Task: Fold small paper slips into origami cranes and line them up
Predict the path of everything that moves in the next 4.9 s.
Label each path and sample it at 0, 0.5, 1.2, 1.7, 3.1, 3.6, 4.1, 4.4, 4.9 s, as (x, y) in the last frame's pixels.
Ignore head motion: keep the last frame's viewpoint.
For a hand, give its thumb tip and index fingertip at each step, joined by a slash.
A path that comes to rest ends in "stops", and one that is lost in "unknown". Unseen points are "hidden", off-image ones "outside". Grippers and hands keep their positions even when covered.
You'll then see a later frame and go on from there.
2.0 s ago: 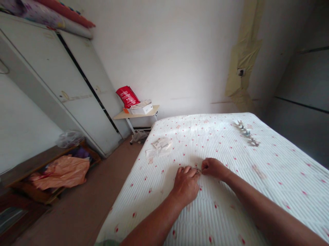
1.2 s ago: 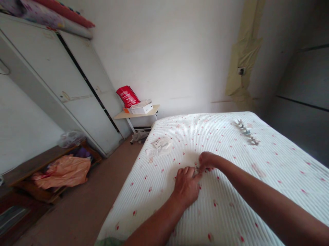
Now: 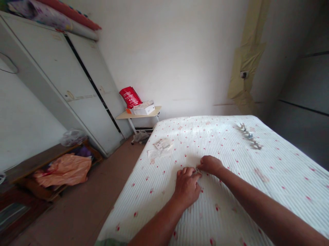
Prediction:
left hand: (197, 183)/(203, 176) (197, 183)/(202, 176) (196, 183)/(202, 176) (197, 184)/(203, 176) (195, 175)/(198, 171) (196, 177)/(199, 176) (190, 175)/(200, 171) (192, 175)/(200, 174) (193, 175)/(200, 171)
right hand: (199, 166)/(203, 168) (199, 169)/(203, 170) (199, 168)/(202, 169) (201, 171)/(203, 170) (201, 170)/(198, 167) (203, 174)/(201, 176) (204, 176)/(201, 180) (204, 176)/(201, 179) (207, 175)/(202, 179)

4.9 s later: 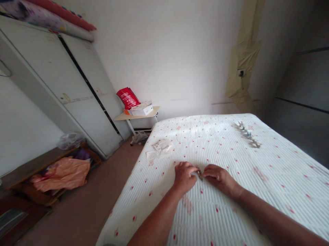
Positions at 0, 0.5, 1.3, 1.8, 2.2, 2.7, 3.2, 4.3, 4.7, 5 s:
right hand: (206, 176)/(201, 179) (208, 170)/(197, 168) (201, 172)/(197, 172) (207, 169)/(199, 169) (204, 169)/(200, 170) (203, 168)/(203, 171) (202, 167)/(204, 172) (204, 167)/(205, 172) (204, 166)/(201, 170) (203, 166)/(201, 171)

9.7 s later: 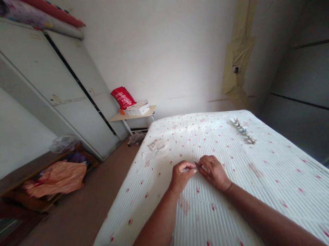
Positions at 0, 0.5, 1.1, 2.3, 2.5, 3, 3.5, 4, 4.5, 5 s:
right hand: (199, 165)/(200, 168) (199, 166)/(200, 168) (201, 162)/(202, 166) (209, 167)/(204, 168) (206, 169)/(201, 170) (205, 173)/(200, 171) (211, 168)/(202, 167) (211, 167)/(202, 166) (205, 171)/(199, 170) (206, 164)/(198, 161)

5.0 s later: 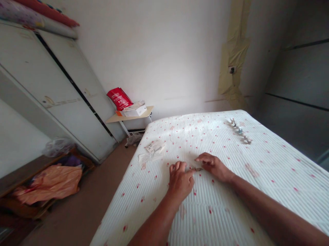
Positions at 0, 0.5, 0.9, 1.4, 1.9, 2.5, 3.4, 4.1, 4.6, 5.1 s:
left hand: (191, 176)/(197, 171) (193, 172)/(195, 170) (192, 166)/(195, 169) (193, 168)/(196, 167) (191, 168)/(191, 169) stops
right hand: (204, 165)/(195, 163) (198, 167)/(196, 168) (196, 166)/(196, 167) (194, 164)/(197, 166) (198, 162)/(197, 164) (194, 168)/(194, 170) stops

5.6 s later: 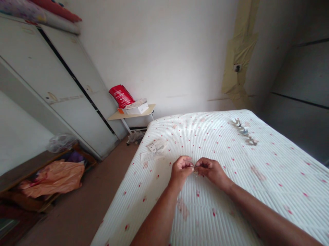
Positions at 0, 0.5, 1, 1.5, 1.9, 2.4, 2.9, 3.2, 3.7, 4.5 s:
left hand: (193, 169)/(193, 162) (193, 169)/(196, 169) (194, 171)/(196, 169) (193, 170)/(194, 170) (193, 172)/(194, 172) (193, 173)/(194, 172) (192, 172)/(194, 172) (191, 170)/(193, 170) (192, 169)/(194, 169) (192, 167)/(191, 167)
right hand: (196, 168)/(198, 169) (196, 166)/(198, 170) (196, 166)/(198, 171) (195, 166)/(196, 170) (202, 165)/(196, 165) (198, 169)/(195, 169) (198, 166)/(196, 171) stops

